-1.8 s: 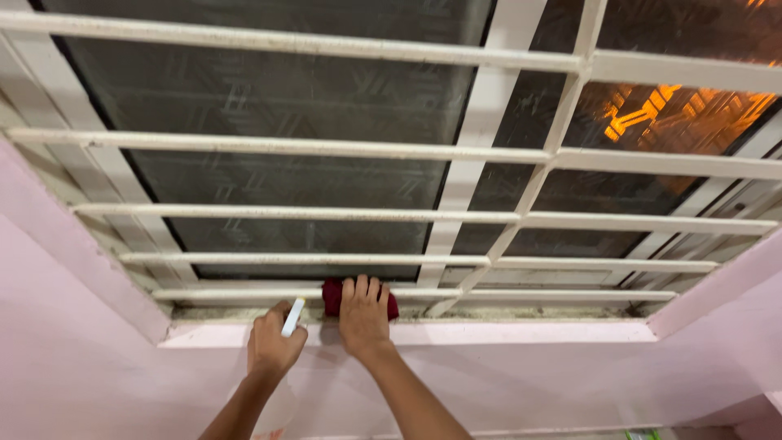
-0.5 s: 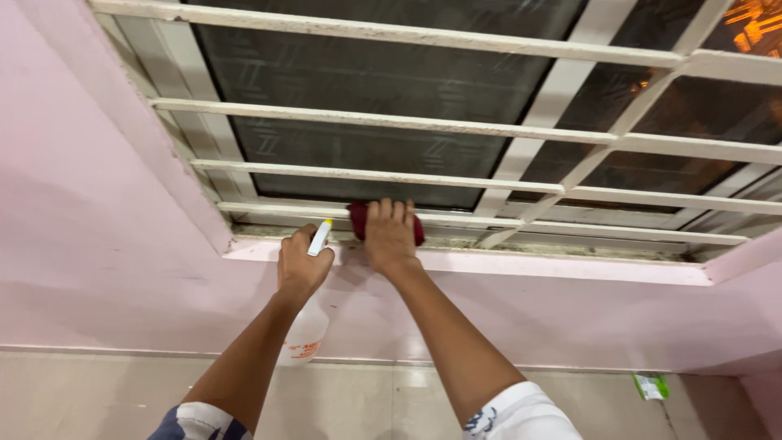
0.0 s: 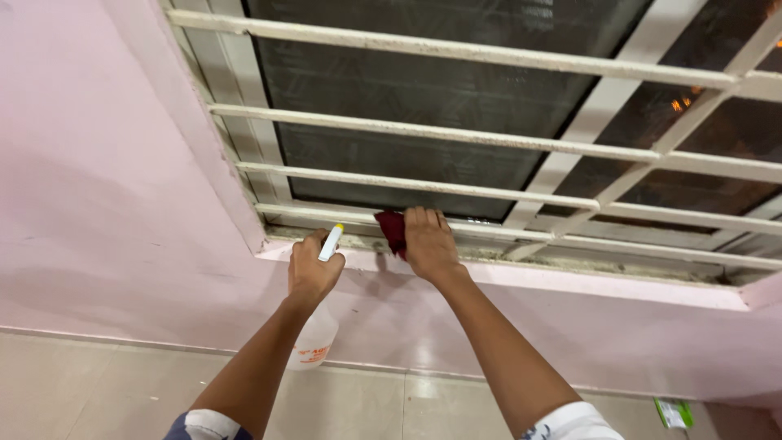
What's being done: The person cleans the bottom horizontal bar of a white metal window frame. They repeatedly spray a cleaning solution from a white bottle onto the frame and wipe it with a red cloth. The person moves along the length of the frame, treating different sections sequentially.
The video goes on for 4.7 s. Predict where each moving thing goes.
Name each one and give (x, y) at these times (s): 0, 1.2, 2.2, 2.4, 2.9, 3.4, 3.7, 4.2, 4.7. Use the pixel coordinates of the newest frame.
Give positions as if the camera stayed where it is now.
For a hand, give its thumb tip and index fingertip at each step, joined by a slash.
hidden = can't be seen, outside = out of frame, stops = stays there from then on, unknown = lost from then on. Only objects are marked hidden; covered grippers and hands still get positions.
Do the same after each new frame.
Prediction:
white spray bottle with yellow nozzle: (318, 320) (314, 327) (285, 320) (283, 318) (256, 311) (269, 314) (262, 312) (270, 303) (271, 305)
dark red cloth: (403, 231) (395, 235) (361, 235) (341, 233) (322, 233) (321, 239) (318, 241) (308, 232) (320, 237)
left hand: (334, 256)/(333, 243) (319, 257)/(311, 242) (290, 258)/(286, 237) (287, 257)/(285, 241) (261, 245)/(261, 237) (280, 251)/(283, 239) (270, 249)/(273, 244) (273, 237)/(275, 234) (271, 239)/(276, 233)
right hand: (409, 248)/(412, 217) (394, 249)/(392, 223) (367, 250)/(358, 223) (337, 248)/(330, 217) (329, 251)/(317, 222) (297, 255)/(296, 219) (317, 259)/(309, 222) (295, 263)/(286, 220) (320, 256)/(305, 225)

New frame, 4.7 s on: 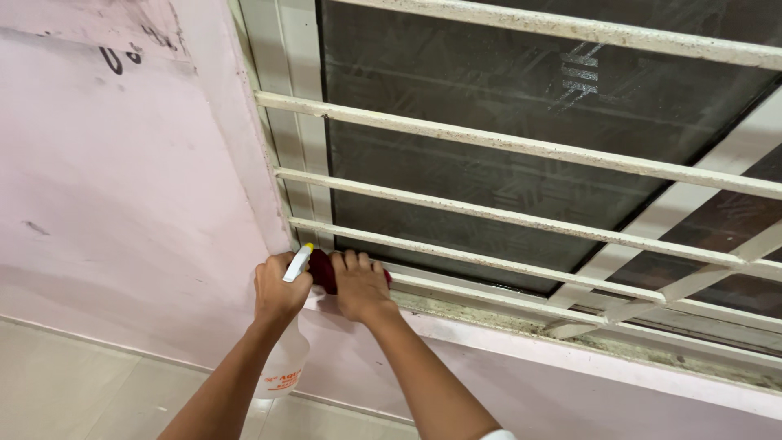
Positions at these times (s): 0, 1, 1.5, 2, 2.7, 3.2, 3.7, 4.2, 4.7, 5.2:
white spray bottle with yellow nozzle: (291, 341) (290, 337) (290, 336) (306, 347) (342, 346) (394, 353) (402, 357) (409, 364) (419, 368) (438, 379)
dark red cloth: (346, 273) (361, 277) (391, 281) (404, 281) (424, 283) (475, 295) (479, 293) (479, 298) (497, 298) (521, 306)
left hand: (298, 273)/(303, 266) (300, 269)/(301, 264) (303, 267)/(302, 261) (332, 289)/(335, 278) (376, 293)/(379, 280) (426, 299)/(428, 289) (433, 303)/(434, 293) (442, 309)/(443, 297) (455, 316)/(455, 291) (476, 327)/(478, 313)
right hand: (344, 293)/(333, 258) (361, 294)/(351, 258) (400, 300)/(385, 265) (405, 306)/(400, 263) (428, 305)/(428, 263) (481, 305)/(481, 280) (486, 309)/(483, 277) (486, 313)/(483, 279) (502, 315)/(502, 281) (529, 324)/(527, 288)

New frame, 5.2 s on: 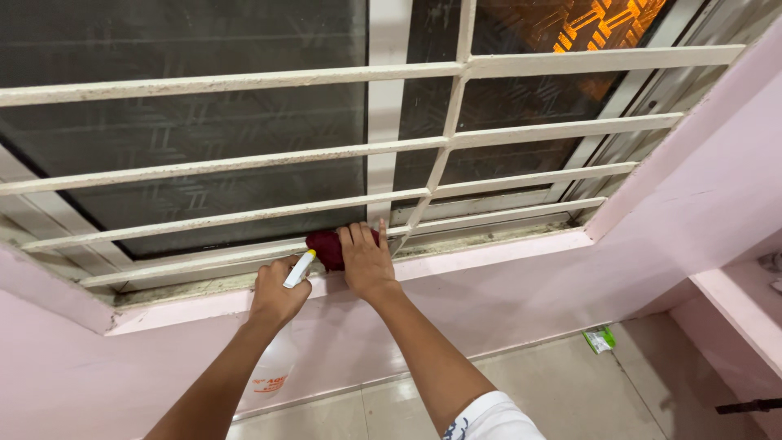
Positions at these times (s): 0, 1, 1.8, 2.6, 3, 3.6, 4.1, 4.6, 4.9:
white spray bottle with yellow nozzle: (279, 345) (298, 339) (325, 327) (338, 321) (348, 322) (347, 320) (344, 325) (340, 328) (339, 329)
dark red cloth: (342, 248) (359, 247) (393, 255) (443, 295) (421, 278) (403, 262) (394, 260) (385, 267) (385, 268)
left hand: (300, 283)/(305, 269) (314, 277)/(316, 268) (343, 268)/(344, 257) (365, 271)/(366, 253) (375, 272)/(373, 253) (375, 269)/(374, 258) (369, 273)/(367, 254) (360, 279)/(362, 267) (358, 279)/(360, 271)
right hand: (354, 261)/(342, 230) (375, 259)/(359, 224) (401, 268)/(412, 244) (457, 288)/(447, 277) (434, 272)/(431, 267) (408, 259)/(408, 250) (383, 245)/(397, 249) (388, 249)/(395, 255) (391, 255)/(395, 252)

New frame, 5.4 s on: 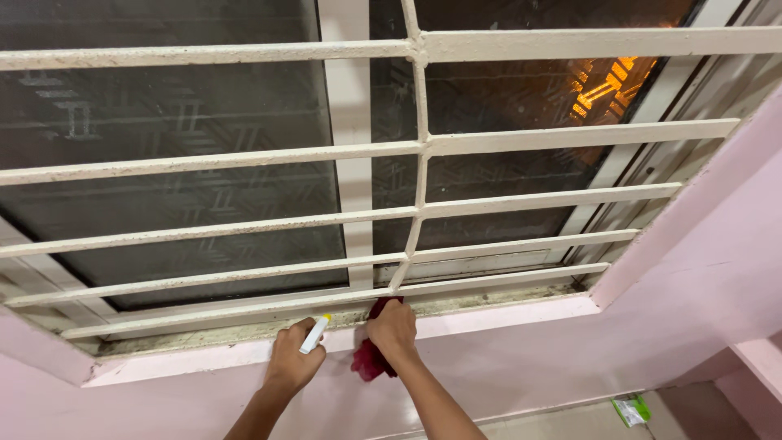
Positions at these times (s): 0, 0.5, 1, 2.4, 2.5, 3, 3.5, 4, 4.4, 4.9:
white spray bottle with yellow nozzle: (293, 403) (267, 404) (250, 414) (217, 416) (218, 418) (218, 430) (214, 433) (208, 436) outside outside
dark red cloth: (375, 342) (316, 343) (316, 350) (334, 348) (332, 345) (311, 353) (300, 353) (266, 357) (305, 354) (334, 347)
left hand: (316, 345)/(317, 325) (291, 346)/(287, 334) (276, 357)/(270, 342) (240, 353)/(241, 340) (241, 353)/(243, 343) (238, 358)/(241, 347) (237, 359)/(240, 352) (230, 360)/(236, 351) (220, 372)/(228, 369) (217, 372)/(227, 370)
right hand: (371, 321)/(384, 316) (329, 354)/(319, 313) (320, 358)/(324, 323) (340, 332)/(334, 320) (334, 343)/(329, 334) (328, 347)/(321, 331) (316, 345)/(305, 326) (283, 350)/(273, 335) (323, 347)/(312, 324) (348, 339)/(341, 321)

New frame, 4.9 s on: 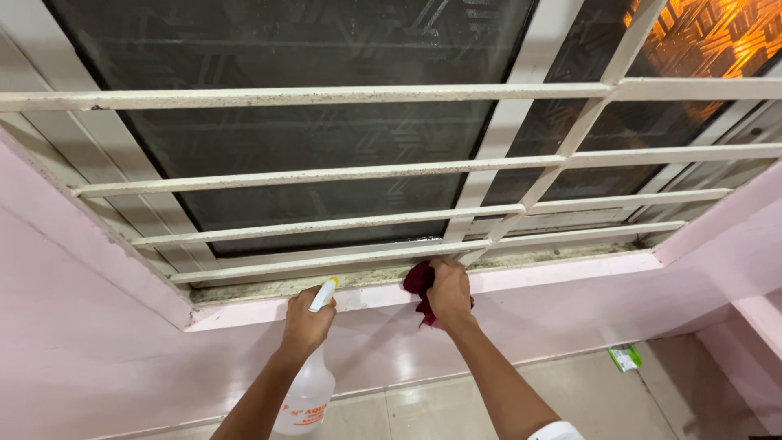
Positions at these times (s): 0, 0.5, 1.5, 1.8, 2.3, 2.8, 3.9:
white spray bottle with yellow nozzle: (313, 367) (303, 365) (284, 364) (277, 374) (289, 374) (284, 374) (277, 370)
dark red cloth: (426, 291) (358, 296) (341, 302) (340, 307) (344, 300) (337, 303) (319, 298)
left hand: (326, 307)/(331, 306) (323, 302)/(324, 298) (302, 307)/(293, 293) (297, 312)/(290, 298) (302, 301)/(292, 293) (296, 310)/(299, 310) (284, 304)/(290, 303)
right hand: (440, 284)/(432, 268) (376, 301)/(362, 276) (350, 312)/(343, 278) (345, 315)/(340, 285) (351, 312)/(342, 275) (330, 307)/(319, 281) (319, 298)/(308, 283)

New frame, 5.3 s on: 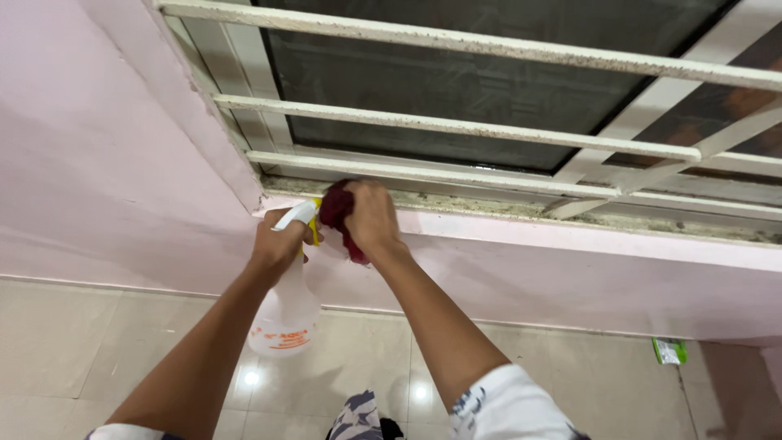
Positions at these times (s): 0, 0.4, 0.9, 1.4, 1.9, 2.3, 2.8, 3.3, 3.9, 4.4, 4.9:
white spray bottle with yellow nozzle: (291, 286) (275, 289) (263, 284) (264, 282) (266, 281) (259, 284) (251, 284) (258, 286) (243, 290) (248, 290) (258, 292)
dark red cloth: (342, 215) (363, 223) (357, 223) (358, 225) (328, 217) (319, 221) (322, 222) (304, 220) (323, 222) (314, 220) (286, 218)
left hand: (304, 232)/(307, 221) (293, 233)/(304, 233) (272, 221)/(284, 232) (277, 221)/(283, 223) (280, 225)/(289, 221) (274, 226)/(286, 224) (270, 228)/(284, 224) (271, 227)/(282, 230) (255, 227)/(260, 222) (253, 226)/(266, 228) (262, 227)/(260, 221)
right hand: (361, 216)/(348, 191) (383, 222)/(372, 197) (376, 218)/(367, 194) (375, 220)/(366, 196) (347, 216)/(335, 192) (332, 211)/(323, 198) (341, 218)/(332, 195) (312, 220)/(306, 196) (343, 225)/(335, 195) (332, 222)/(322, 194) (298, 218)/(283, 190)

